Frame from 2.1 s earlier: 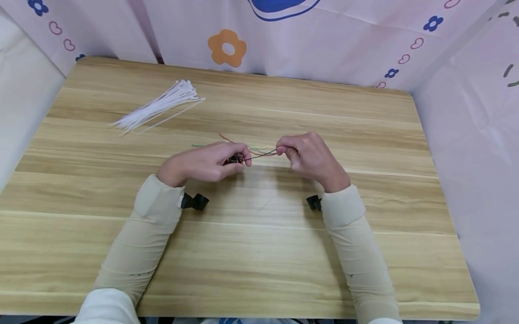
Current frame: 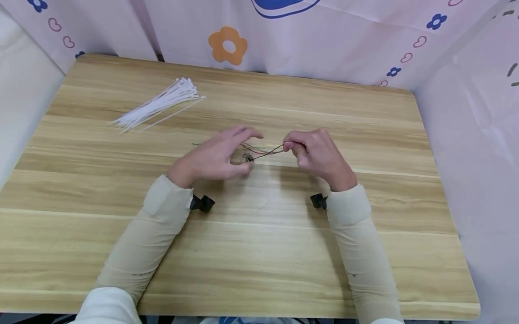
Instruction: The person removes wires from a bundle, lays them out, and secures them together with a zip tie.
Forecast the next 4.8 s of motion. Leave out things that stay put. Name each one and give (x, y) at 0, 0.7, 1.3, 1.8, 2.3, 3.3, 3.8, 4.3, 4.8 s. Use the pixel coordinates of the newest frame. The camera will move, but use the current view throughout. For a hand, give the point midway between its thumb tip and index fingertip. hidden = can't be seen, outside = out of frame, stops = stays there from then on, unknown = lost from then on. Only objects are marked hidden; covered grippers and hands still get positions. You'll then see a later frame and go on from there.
bundle of colored wires: (247, 158) (235, 150) (241, 136) (241, 136) (242, 144) (246, 135) (237, 144) stops
black wire: (267, 154) (265, 146) (268, 140) (268, 139) (271, 143) (272, 137) (266, 145) (270, 141) (267, 138)
left hand: (251, 155) (241, 154) (239, 137) (237, 134) (238, 148) (239, 144) (230, 147) (240, 141) (234, 138)
right hand: (279, 146) (282, 145) (287, 144) (287, 143) (290, 141) (292, 143) (282, 148) (289, 144) (286, 141)

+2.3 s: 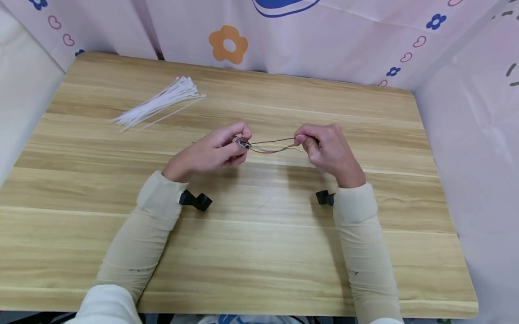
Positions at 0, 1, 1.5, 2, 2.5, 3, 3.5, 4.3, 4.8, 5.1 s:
black wire: (271, 141) (272, 136) (266, 144) (270, 140) (267, 137) (262, 137) (259, 143) (257, 140) (259, 138) (259, 134)
left hand: (238, 146) (240, 142) (230, 146) (240, 139) (235, 137) (245, 138) (249, 141) (245, 137) (247, 137) (246, 132)
right hand: (290, 140) (292, 142) (282, 147) (289, 143) (286, 140) (252, 148) (257, 151) (253, 146) (250, 151) (248, 147)

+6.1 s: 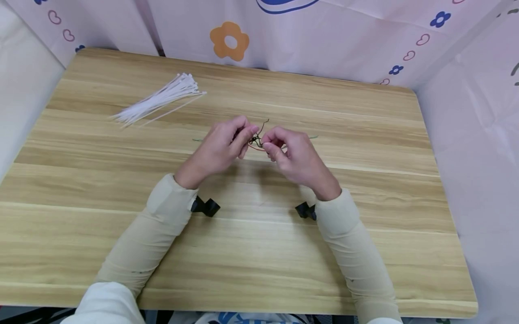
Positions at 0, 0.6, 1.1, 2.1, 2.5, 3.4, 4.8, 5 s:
black wire: (257, 138) (258, 140) (256, 136) (261, 136) (262, 136) (264, 127) (250, 126) (259, 122)
left hand: (247, 136) (246, 134) (246, 132) (252, 136) (248, 134) (245, 130) (214, 122) (216, 124)
right hand: (257, 146) (258, 145) (251, 140) (259, 144) (259, 147) (287, 125) (299, 133) (312, 123)

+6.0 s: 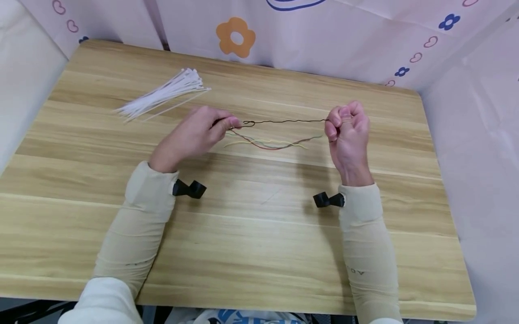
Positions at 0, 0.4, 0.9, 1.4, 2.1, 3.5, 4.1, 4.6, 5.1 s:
bundle of colored wires: hidden hidden hidden (249, 140) (249, 138) (242, 134) (231, 128) (221, 116) (230, 145)
black wire: (269, 121) (271, 132) (265, 155) (264, 145) (269, 140) (270, 145) (263, 140) (262, 129) (261, 147)
left hand: (232, 125) (237, 132) (249, 136) (253, 139) (260, 139) (252, 133) (238, 131) (234, 114) (237, 153)
right hand: (337, 109) (331, 111) (264, 141) (262, 148) (269, 144) (261, 139) (290, 121) (282, 137) (303, 116)

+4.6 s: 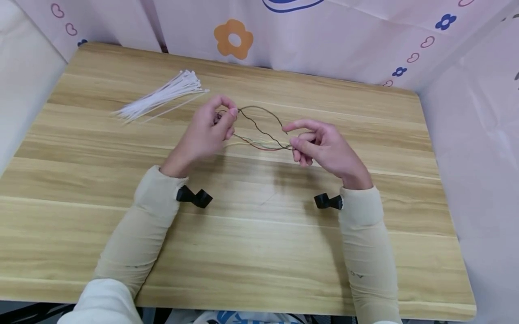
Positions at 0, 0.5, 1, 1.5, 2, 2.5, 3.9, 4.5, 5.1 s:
bundle of colored wires: (219, 117) (228, 145) (237, 143) hidden hidden hidden hidden hidden hidden
black wire: (259, 130) (259, 147) (259, 137) (268, 135) (279, 130) (273, 128) (268, 128) (266, 130) (263, 135)
left hand: (232, 115) (235, 154) (236, 150) (231, 144) (221, 140) (198, 132) (183, 130) (176, 130) (181, 137)
right hand: (280, 137) (301, 116) (304, 113) (307, 132) (328, 126) (325, 130) (328, 133) (328, 135) (319, 143)

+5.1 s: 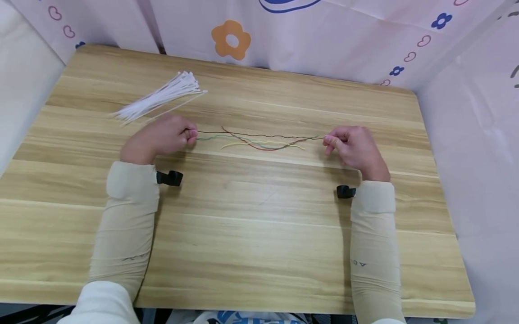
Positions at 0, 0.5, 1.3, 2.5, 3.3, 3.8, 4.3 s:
bundle of colored wires: hidden hidden hidden (240, 141) (251, 146) (238, 150) (231, 143)
white wire: hidden hidden hidden (245, 151) (258, 146) (258, 150) (261, 143)
left hand: (179, 138) (186, 144) (201, 137) (239, 125) (250, 142) (244, 156) (234, 147)
right hand: (317, 143) (314, 151) (316, 138) (241, 157) (254, 149) (255, 152) (276, 145)

